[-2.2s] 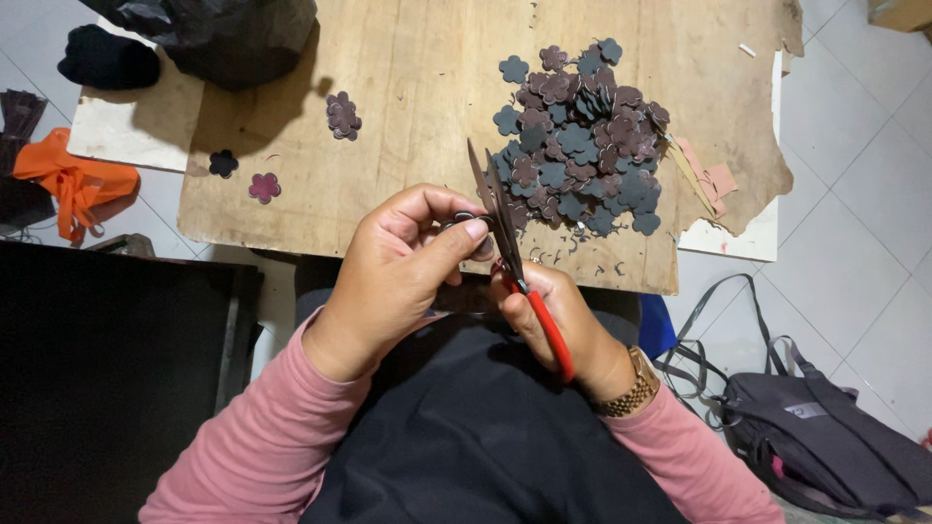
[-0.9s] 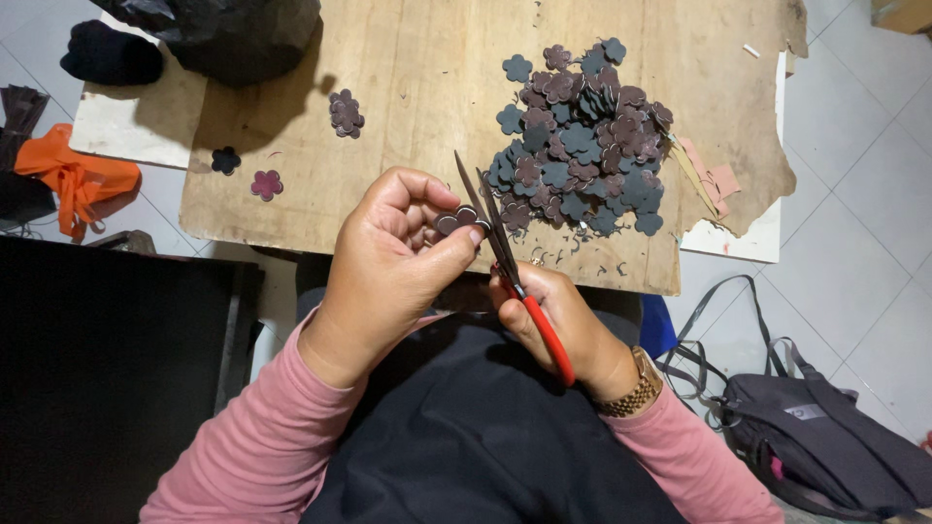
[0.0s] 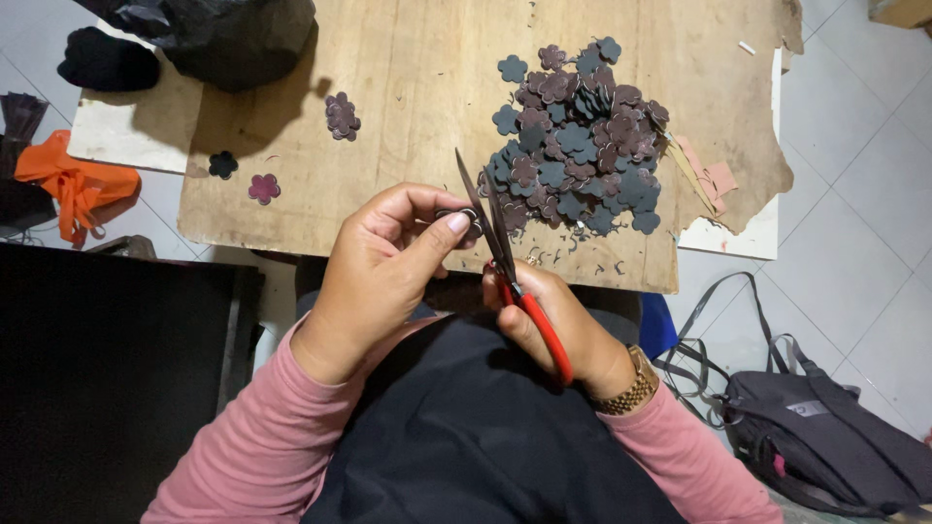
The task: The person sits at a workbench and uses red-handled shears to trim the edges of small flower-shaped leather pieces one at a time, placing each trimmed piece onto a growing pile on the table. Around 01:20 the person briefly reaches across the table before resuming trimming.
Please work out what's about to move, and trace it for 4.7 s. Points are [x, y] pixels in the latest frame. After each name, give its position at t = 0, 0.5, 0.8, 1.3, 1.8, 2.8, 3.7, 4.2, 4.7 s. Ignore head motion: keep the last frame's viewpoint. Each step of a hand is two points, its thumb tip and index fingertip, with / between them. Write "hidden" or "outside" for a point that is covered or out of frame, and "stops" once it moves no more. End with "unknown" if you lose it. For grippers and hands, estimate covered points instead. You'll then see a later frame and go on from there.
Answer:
red-handled shears: [508, 272] [504, 273] [503, 272] [502, 269] [558, 201] [588, 181] [504, 242] [496, 259] [493, 261]
brown leather flower piece: [460, 229] [458, 236] [456, 236] [450, 235] [489, 228] [478, 220] [467, 217] [469, 231] [471, 236]
left hand: [461, 228]/[467, 214] [464, 236]/[448, 200] [464, 237]/[443, 203] [462, 236]/[440, 202] [481, 223]/[500, 183] [470, 260]/[451, 180] [452, 222]/[455, 194] [461, 233]/[454, 214] [465, 235]/[452, 226]
right hand: [506, 318]/[491, 298] [499, 320]/[495, 303] [497, 316]/[498, 307] [498, 302]/[503, 311] [512, 236]/[505, 237] [499, 220]/[512, 205] [473, 292]/[474, 252] [491, 322]/[455, 271] [488, 322]/[456, 269]

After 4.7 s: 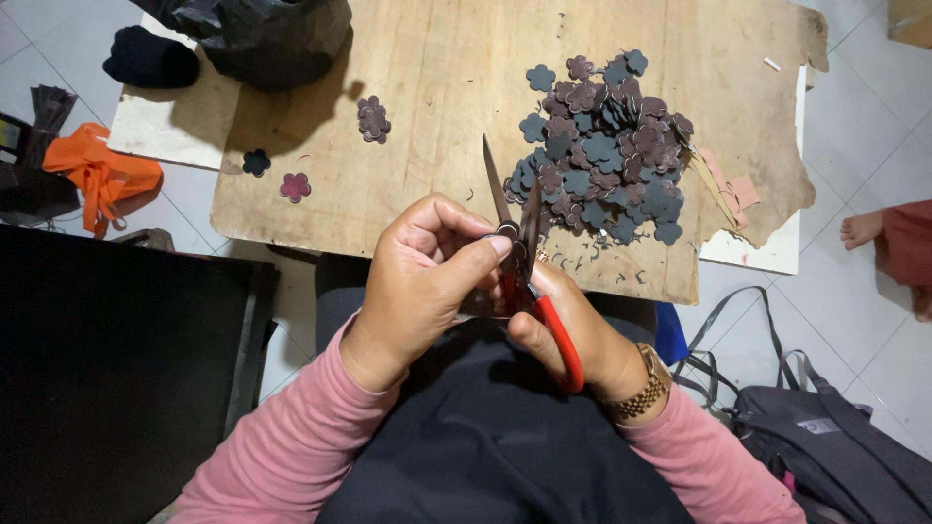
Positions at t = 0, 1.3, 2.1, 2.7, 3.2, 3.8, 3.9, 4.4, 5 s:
red-handled shears: [524, 269] [525, 265] [524, 266] [521, 266] [515, 267] [511, 270] [511, 270] [512, 270] [586, 238]
brown leather flower piece: [504, 245] [506, 236] [498, 236] [483, 235] [471, 230] [458, 221] [455, 218] [452, 208] [508, 263]
left hand: [499, 243]/[486, 234] [494, 232]/[483, 228] [490, 228]/[480, 222] [485, 227]/[475, 218] [474, 222]/[467, 209] [463, 217]/[453, 195] [462, 217]/[449, 192] [458, 208]/[441, 181] [517, 280]/[510, 226]
right hand: [521, 329]/[485, 275] [517, 309]/[504, 300] [517, 307]/[509, 304] [515, 307]/[511, 304] [507, 306]/[511, 312] [503, 307]/[510, 315] [503, 308]/[509, 316] [505, 307]/[513, 318] [543, 269]/[529, 266]

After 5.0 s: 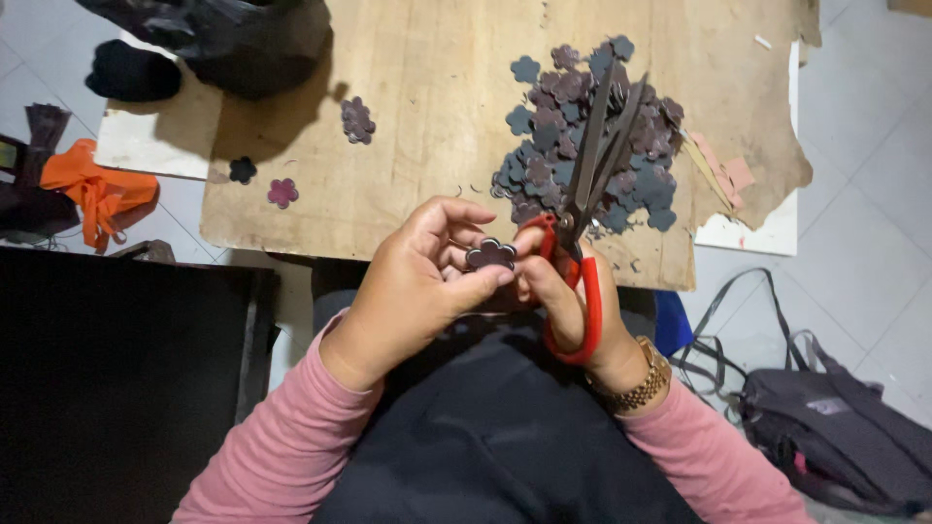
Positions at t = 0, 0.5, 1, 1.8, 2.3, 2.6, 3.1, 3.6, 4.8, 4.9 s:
red-handled shears: [571, 229] [587, 230] [594, 223] [557, 248] [518, 195] [538, 195] [665, 203] [669, 203] [665, 187] [666, 187]
brown leather flower piece: [491, 258] [523, 239] [526, 226] [360, 130] stops
left hand: [502, 274]/[493, 220] [484, 243]/[479, 201] [510, 237]/[504, 240] [412, 181]/[364, 140] [431, 181]/[383, 129] [466, 198]/[417, 133] [546, 211]/[512, 122] [541, 174]/[529, 134] [535, 161]/[513, 120] [537, 161]/[516, 117]
right hand: [528, 262]/[516, 260] [531, 258]/[528, 260] [544, 250]/[538, 262] [527, 242]/[538, 236] [543, 208]/[559, 194] [543, 218]/[561, 195] [657, 197]/[624, 206] [650, 186]/[625, 197] [639, 153]/[620, 171] [627, 150]/[601, 176]

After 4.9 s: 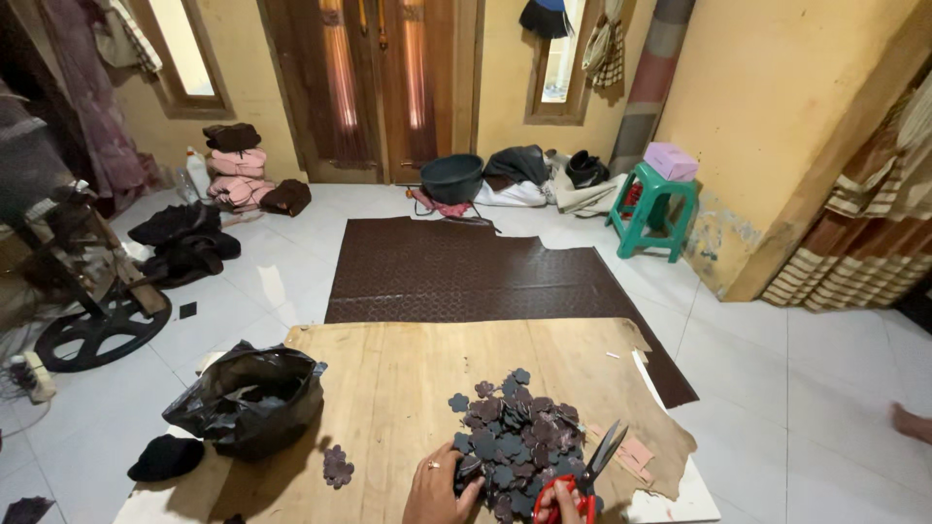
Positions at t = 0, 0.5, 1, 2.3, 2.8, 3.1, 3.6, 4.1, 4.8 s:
red-handled shears: [585, 482] [586, 484] [585, 486] [589, 488] [587, 490] [593, 489] [569, 496] [551, 513] [538, 493]
left hand: [483, 479]/[460, 446] [475, 472]/[457, 453] [469, 474]/[456, 452] [466, 474]/[455, 450] [470, 469]/[461, 443] [475, 462]/[464, 434] [469, 476]/[464, 447] [463, 478]/[458, 459] [454, 480]/[445, 472]
right hand: [545, 457]/[535, 482] [556, 462]/[545, 478] [555, 462]/[548, 473] [556, 470]/[540, 490] [551, 457]/[539, 473] [556, 455]/[544, 472] [518, 456]/[511, 476] [509, 484]/[504, 507] [503, 479]/[499, 497]

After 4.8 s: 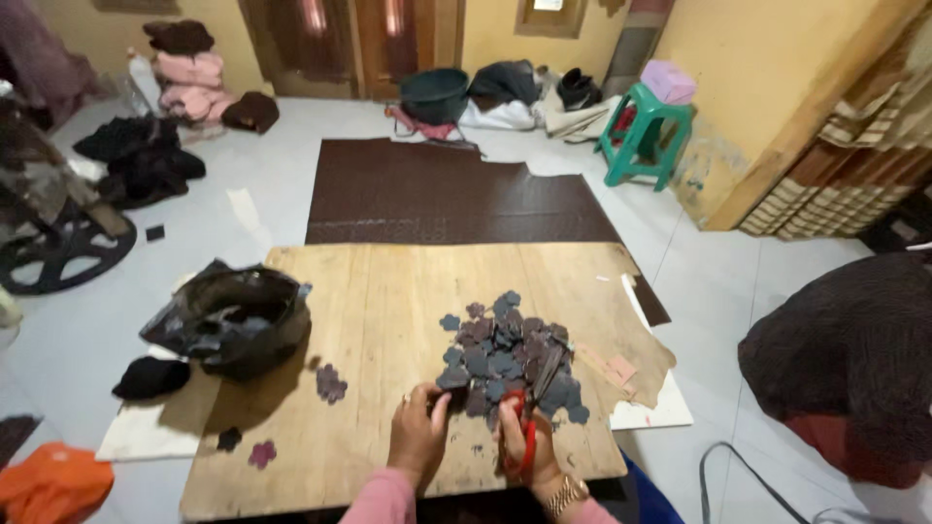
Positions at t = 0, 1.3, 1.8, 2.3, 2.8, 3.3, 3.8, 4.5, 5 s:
red-handled shears: [530, 403] [565, 356] [508, 376] [465, 420] [467, 418] [468, 413] [467, 410] [460, 417] [458, 421]
brown leather flower piece: [453, 397] [469, 370] [450, 367] [445, 365] [454, 370] [453, 369] [452, 367] [435, 372] [435, 377]
left hand: [448, 394]/[439, 387] [461, 383]/[455, 352] [441, 375]/[433, 358] [434, 377]/[423, 368] [445, 380]/[433, 379] [446, 380]/[434, 379] [446, 379]/[434, 376] [432, 386]/[434, 388] [433, 390]/[429, 395]
right hand: [497, 392]/[493, 408] [497, 368]/[513, 365] [470, 407]/[475, 405] [447, 471]/[441, 425] [456, 464]/[439, 431] [463, 451]/[446, 444] [466, 444]/[455, 454] [464, 456]/[444, 459] [461, 465]/[451, 462]

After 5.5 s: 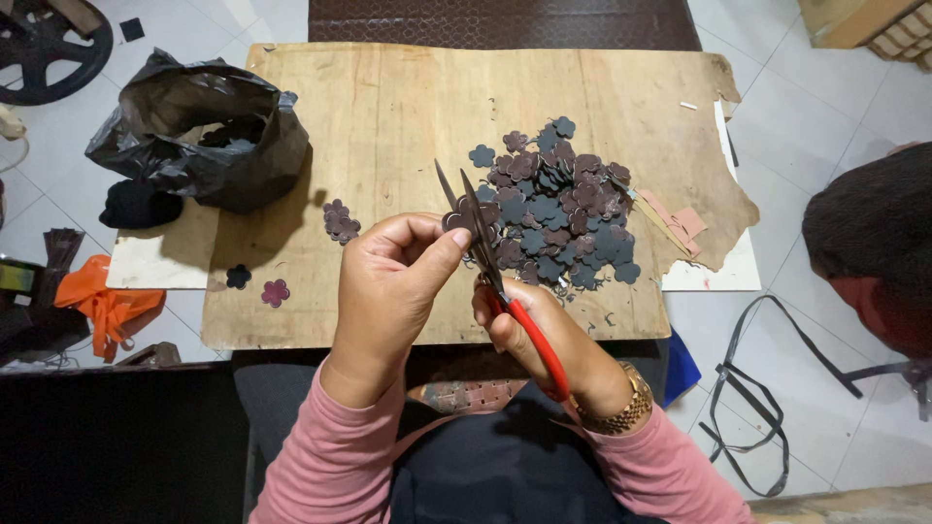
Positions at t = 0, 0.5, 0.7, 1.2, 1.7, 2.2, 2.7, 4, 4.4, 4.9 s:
red-handled shears: [492, 277] [497, 274] [492, 275] [585, 242] [599, 241] [594, 230] [512, 269] [500, 288] stops
brown leather flower piece: [465, 220] [470, 221] [464, 224] [507, 239] [515, 243] [502, 230] [475, 227] [477, 237] [478, 241] [484, 243]
left hand: [460, 238]/[456, 243] [468, 241]/[468, 241] [463, 233]/[457, 228] [490, 246]/[479, 239] [509, 251]/[505, 249] [495, 238]/[491, 227] [468, 229]/[464, 212] [461, 252]/[442, 208] [462, 249]/[454, 235] [466, 249]/[444, 219]
right hand: [502, 327]/[488, 326] [500, 319]/[480, 319] [498, 324]/[482, 320] [520, 265]/[509, 253] [533, 263]/[522, 261] [535, 259]/[532, 260] [490, 319]/[475, 282] [482, 345]/[470, 301] [479, 343]/[470, 305] [489, 348]/[472, 307]

